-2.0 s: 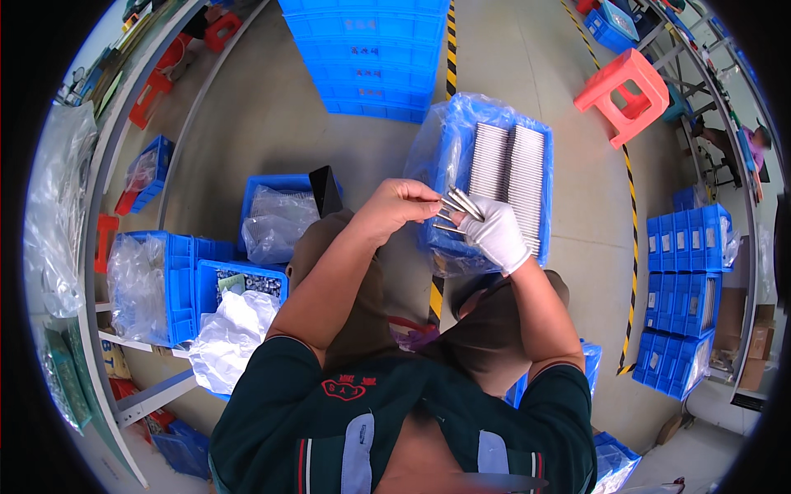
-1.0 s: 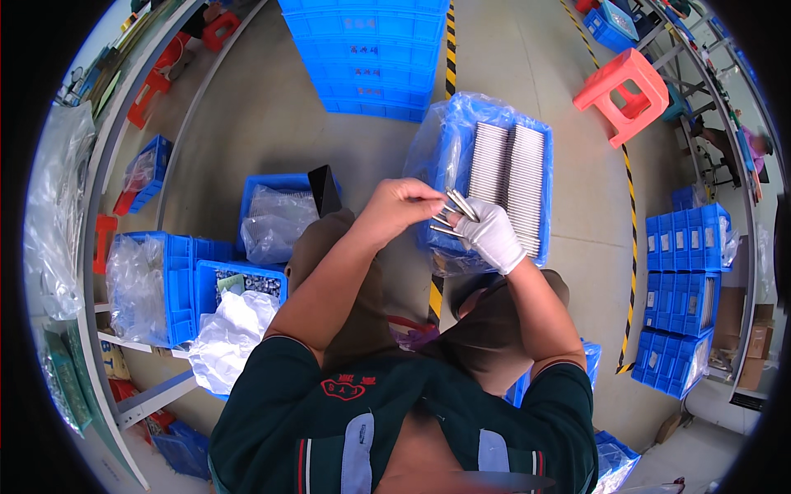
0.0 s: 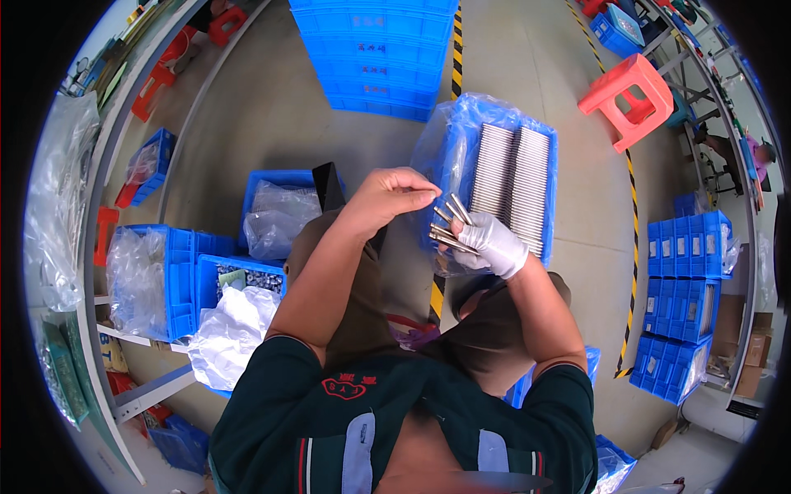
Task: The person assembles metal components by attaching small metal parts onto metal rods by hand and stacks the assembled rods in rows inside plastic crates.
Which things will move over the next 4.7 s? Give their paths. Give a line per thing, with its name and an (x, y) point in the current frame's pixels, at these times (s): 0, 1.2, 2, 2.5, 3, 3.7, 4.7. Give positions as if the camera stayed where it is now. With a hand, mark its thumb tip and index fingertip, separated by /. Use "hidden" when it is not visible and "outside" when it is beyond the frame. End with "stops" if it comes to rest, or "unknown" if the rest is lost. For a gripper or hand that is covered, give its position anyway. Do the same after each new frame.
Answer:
bunch of metal rods: (456, 227) (444, 240) (484, 149) (498, 136) hidden hidden hidden
left hand: (433, 199)/(438, 196) (436, 213)/(441, 214) (436, 190)/(443, 196) (436, 197)/(442, 203) (437, 198)/(443, 204) (439, 206)/(443, 209) (437, 208)/(441, 212)
right hand: (453, 220)/(444, 244) (440, 235)/(448, 251) (472, 154)/(478, 152) (507, 135)/(508, 134) (508, 139)/(508, 139) (507, 137)/(507, 139) (488, 133)/(491, 134)

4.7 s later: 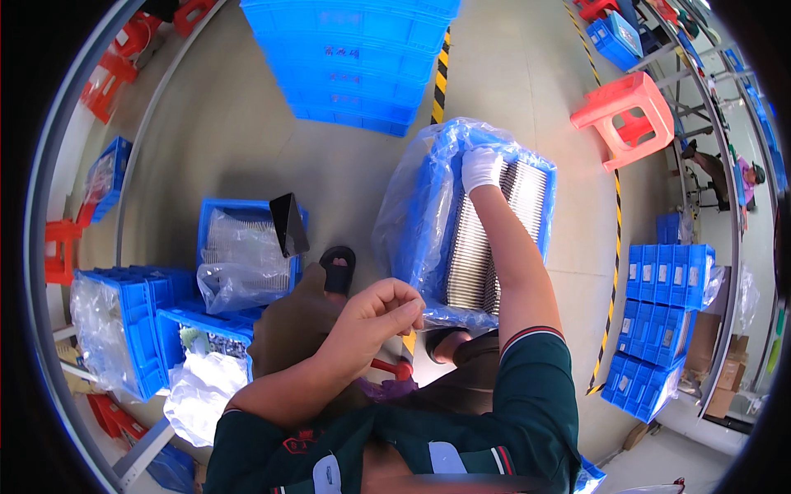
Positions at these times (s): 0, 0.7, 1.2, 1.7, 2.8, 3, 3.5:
right hand: (472, 157)/(475, 157) (475, 167)/(489, 159) (463, 170)/(490, 158) (448, 175)/(461, 158) (464, 178)/(485, 168) (468, 182)/(486, 173) (565, 330)/(571, 324)

